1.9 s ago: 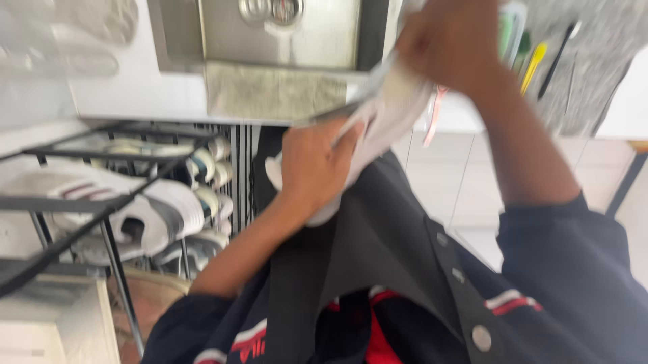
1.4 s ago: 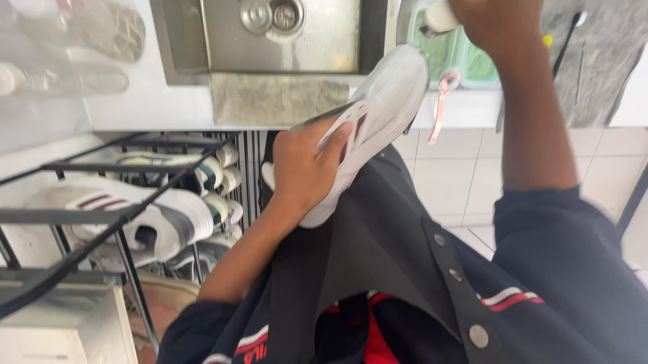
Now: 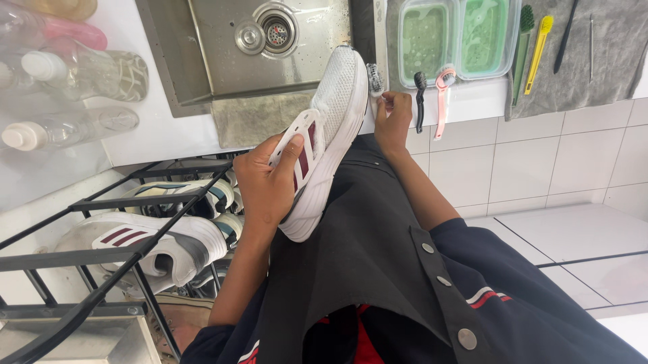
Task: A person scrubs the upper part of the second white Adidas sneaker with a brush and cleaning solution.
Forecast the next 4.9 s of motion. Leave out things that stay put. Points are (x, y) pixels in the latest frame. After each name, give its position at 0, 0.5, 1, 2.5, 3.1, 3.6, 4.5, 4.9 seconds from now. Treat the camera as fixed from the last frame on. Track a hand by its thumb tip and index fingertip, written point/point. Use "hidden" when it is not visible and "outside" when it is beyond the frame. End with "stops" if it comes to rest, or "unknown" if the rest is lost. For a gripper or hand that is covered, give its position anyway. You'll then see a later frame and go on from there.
white sneaker with maroon stripes: (322, 136) (307, 146) (284, 150) (341, 111) (333, 120) (347, 145) (340, 147) (323, 156)
grey cleaning cloth: hidden outside outside (308, 2) (424, 29) (344, 13) (300, 24) (220, 98)
left hand: (299, 146)/(303, 154) (287, 154)/(286, 175) (262, 158)/(270, 182) (266, 98)/(268, 75) (270, 66)/(328, 58) (291, 85)/(345, 69) (276, 105)/(326, 85) (247, 106)/(302, 79)
right hand: (384, 107)/(385, 102) outside outside outside (486, 88)/outside (346, 2)/outside outside (316, 100)/(312, 12)

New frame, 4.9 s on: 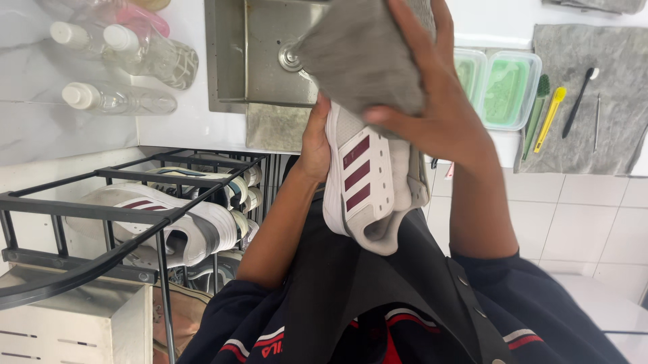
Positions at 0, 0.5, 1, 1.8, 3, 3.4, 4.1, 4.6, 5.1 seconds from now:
white sneaker with maroon stripes: (373, 152) (375, 140) (357, 133) (366, 131) (347, 126) (348, 120) (354, 121) (374, 133) (367, 135)
white scrub brush with orange grip: (400, 124) (400, 124) (400, 124) (400, 124) (400, 124) (399, 113) (430, 73) (418, 40) (375, 91)
grey cleaning cloth: hidden (427, 26) (363, 124) hidden (518, 5) (482, 4) stops
left hand: (319, 95)/(369, 83) (324, 91)/(375, 87) (304, 97)/(359, 102) (311, 94)/(360, 81) (287, 112)/(336, 96) (295, 109)/(330, 94) (306, 106)/(345, 95) (331, 113)/(367, 103) (331, 115)/(366, 103)
right hand: (390, 96)/(405, 25) (474, 1)/(472, 39) (375, 171)/(366, 159) (402, 88)/(418, 54) (478, 24)/(503, 20) (405, 143)/(415, 146) (444, 99)/(429, 90) (415, 19)/(441, 59) (384, 77)/(412, 79)

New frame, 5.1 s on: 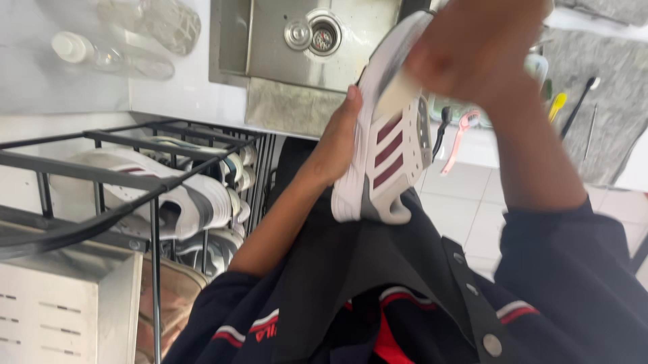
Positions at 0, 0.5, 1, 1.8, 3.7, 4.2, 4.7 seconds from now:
white sneaker with maroon stripes: (387, 126) (395, 139) (391, 130) (394, 137) (396, 140) stops
white scrub brush with orange grip: (407, 81) (434, 123) (432, 85) (449, 104) (492, 75) (481, 92) hidden
left hand: (355, 101)/(387, 94) (370, 104)/(400, 97) (352, 101)/(398, 98) (353, 101)/(408, 99) (353, 110)/(410, 111) (354, 102)/(413, 105) (358, 107)/(409, 111)
right hand: (412, 69)/(439, 74) (408, 72)/(445, 105) (442, 55)/(467, 84) (467, 57)/(477, 95) (490, 25)/(514, 69) (497, 13)/outside unknown

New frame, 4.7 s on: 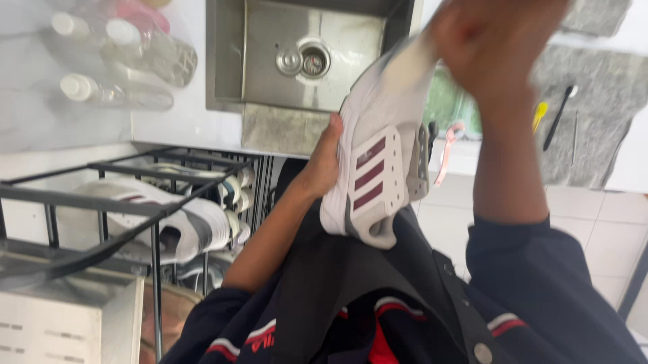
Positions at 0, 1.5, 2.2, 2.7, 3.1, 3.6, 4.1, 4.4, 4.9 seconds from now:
white sneaker with maroon stripes: (377, 147) (370, 137) (371, 127) (367, 123) (332, 115) (337, 120) (335, 116) (336, 114) (333, 109)
white scrub brush with orange grip: hidden (392, 90) (415, 43) (443, 34) (436, 112) (428, 131) (434, 130) (432, 127) (425, 133)
left hand: (333, 119)/(384, 119) (321, 110)/(372, 105) (320, 111)/(379, 110) (312, 108)/(356, 97) (275, 111)/(314, 92) (277, 108)/(315, 91) (273, 101)/(310, 83) (278, 99)/(315, 83) (273, 102)/(310, 84)

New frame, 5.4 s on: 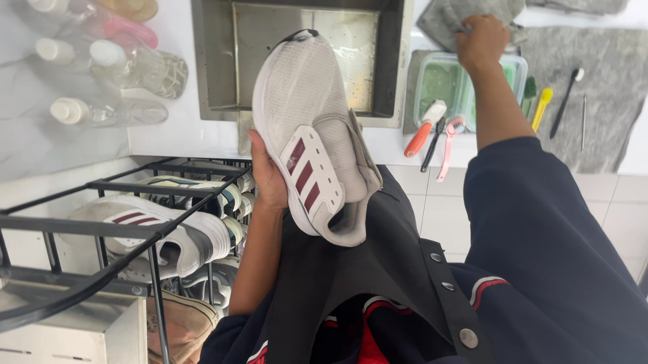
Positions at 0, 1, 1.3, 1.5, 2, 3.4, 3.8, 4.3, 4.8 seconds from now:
white sneaker with maroon stripes: (312, 136) (353, 151) (349, 148) (343, 147) (340, 148) (346, 150) (343, 146) (342, 143) (340, 141)
grey cleaning cloth: (468, 18) (326, 65) (342, 39) (371, 56) (322, 89) (343, 68) (359, 59) (348, 63) (406, 55)
left hand: (250, 140)/(298, 117) (306, 131)/(350, 114) (292, 137)/(341, 116) (284, 137)/(335, 116) (294, 135)/(337, 122) (294, 130)/(357, 122) (287, 130)/(347, 120) (286, 130)/(349, 127) (283, 129)/(327, 107)
right hand: (459, 34)/(464, 28) (332, 89)/(324, 34) (375, 5)/(377, 11) (380, 62)/(379, 71) (343, 134)/(332, 140) (357, 93)/(356, 39) (343, 112)/(353, 19) (334, 112)/(338, 38) (393, 76)/(390, 52)

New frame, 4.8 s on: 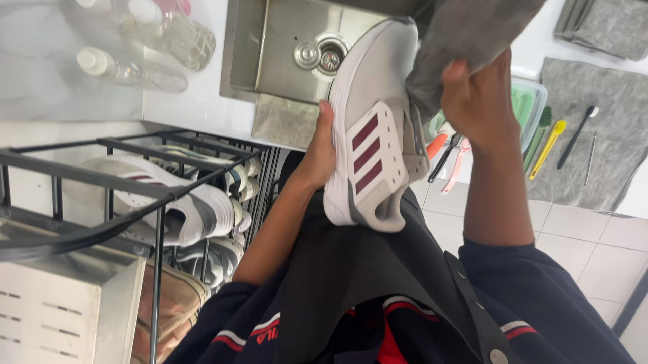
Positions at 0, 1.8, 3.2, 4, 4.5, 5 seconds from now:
white sneaker with maroon stripes: (375, 126) (362, 116) (406, 85) (377, 108) (338, 118) (342, 117)
white scrub brush with orange grip: (437, 142) (437, 142) (437, 142) (437, 142) (455, 132) (470, 124)
grey cleaning cloth: (471, 40) hidden (526, 40) stops
left hand: (323, 104)/(365, 92) (321, 95)/(351, 94) (350, 120)/(363, 93) (304, 134)/(349, 114) (312, 163)/(320, 131) (315, 160)/(323, 127)

